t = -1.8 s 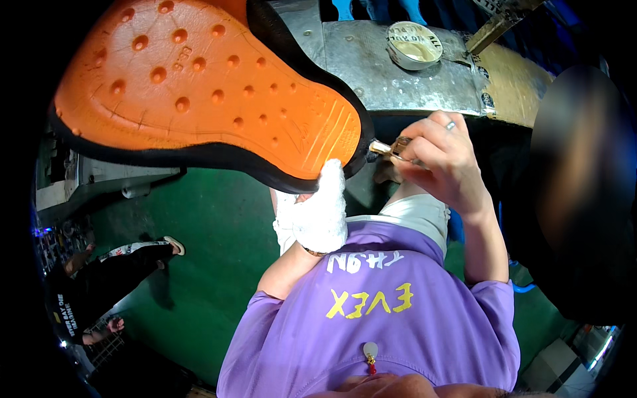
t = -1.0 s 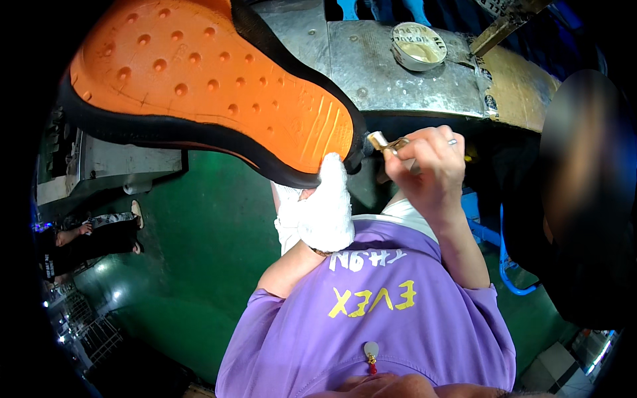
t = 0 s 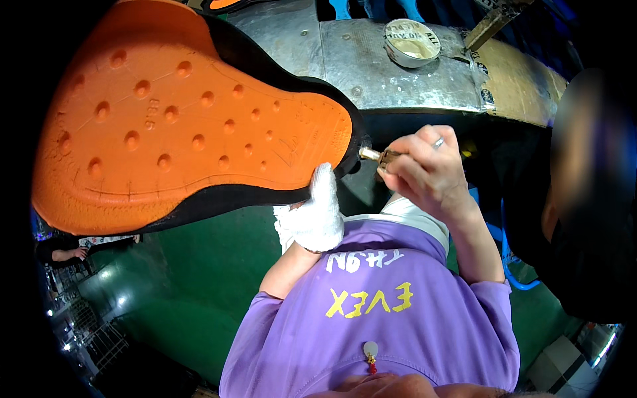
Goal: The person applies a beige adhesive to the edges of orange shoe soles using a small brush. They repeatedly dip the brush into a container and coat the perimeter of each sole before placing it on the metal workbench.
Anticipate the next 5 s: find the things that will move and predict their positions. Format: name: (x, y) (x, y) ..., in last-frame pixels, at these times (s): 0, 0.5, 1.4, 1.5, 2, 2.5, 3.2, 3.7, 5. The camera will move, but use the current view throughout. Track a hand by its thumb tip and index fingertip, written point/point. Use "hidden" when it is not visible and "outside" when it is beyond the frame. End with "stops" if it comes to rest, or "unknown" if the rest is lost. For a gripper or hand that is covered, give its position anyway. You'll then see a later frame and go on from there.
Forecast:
orange shoe sole with black rim: (189, 124) (183, 130) (188, 118) (187, 118) (190, 116) (184, 135) (410, 76) (521, 83) (521, 83)
small glue brush: (381, 157) (377, 167) (389, 144) (391, 144) (389, 144) (392, 174) (483, 183) (487, 207) (380, 43)
left hand: (323, 166)/(320, 148) (320, 166)/(310, 148) (327, 162)/(314, 156) (331, 163)/(315, 154) (329, 169)/(319, 159) (323, 164)/(312, 145) (387, 174)/(375, 144) (499, 124)/(488, 114) unknown
right hand: (390, 173)/(397, 168) (385, 182)/(393, 178) (387, 160)/(399, 159) (389, 158)/(403, 158) (391, 159)/(406, 161) (398, 187)/(410, 186) (485, 195)/(491, 202) (488, 216)/(495, 223) (402, 44)/(405, 46)

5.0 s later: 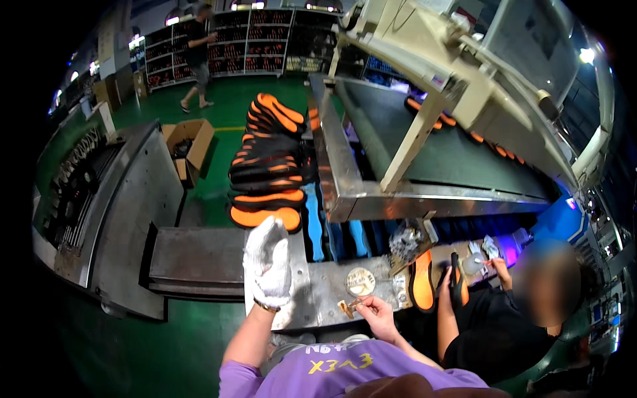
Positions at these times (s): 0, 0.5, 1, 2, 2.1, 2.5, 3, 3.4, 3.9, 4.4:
small glue brush: (347, 307) (367, 304) (367, 298) (327, 276) (313, 275) (304, 294) (330, 328) (353, 325) (372, 311) (375, 314)
white tissue sheet: hidden hidden hidden (282, 169) (291, 204) (299, 273) (316, 311) (332, 316) (350, 306) (356, 308)
left hand: (284, 242)/(271, 222) (407, 10)/(406, 0) (477, 10)/outside (288, 141)/(290, 125) (288, 178)/(291, 164) (285, 258)/(294, 251) (309, 299)/(318, 289) (316, 301)/(315, 300) (336, 296)/(335, 286) (340, 305)/(338, 303)
right hand: (356, 308)/(357, 308) (376, 303)/(377, 305) (385, 295)/(386, 297) (339, 275)/(337, 262) (324, 274)/(325, 255) (312, 289)/(309, 276) (334, 321)/(329, 318) (356, 320)/(351, 317) (375, 305)/(369, 304) (377, 309)/(371, 307)

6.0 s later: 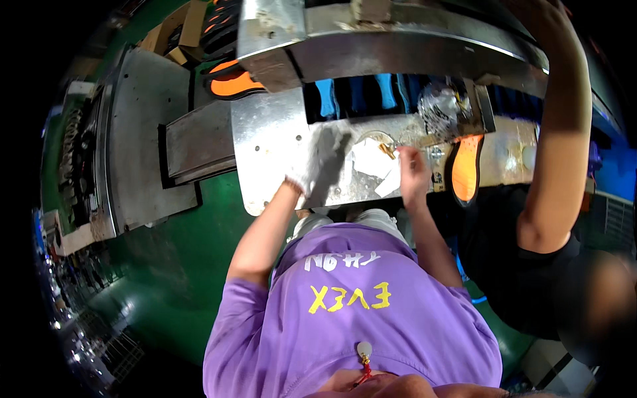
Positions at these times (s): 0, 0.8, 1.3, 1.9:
white work glove: hidden (206, 241) (155, 242) hidden
left hand: (327, 129)/(342, 127) (189, 246)/(200, 230) (156, 269)/(158, 251) (151, 218)/(154, 208)
right hand: (397, 153)/(398, 146) (203, 192)/(215, 194) (147, 217)/(156, 213) unknown

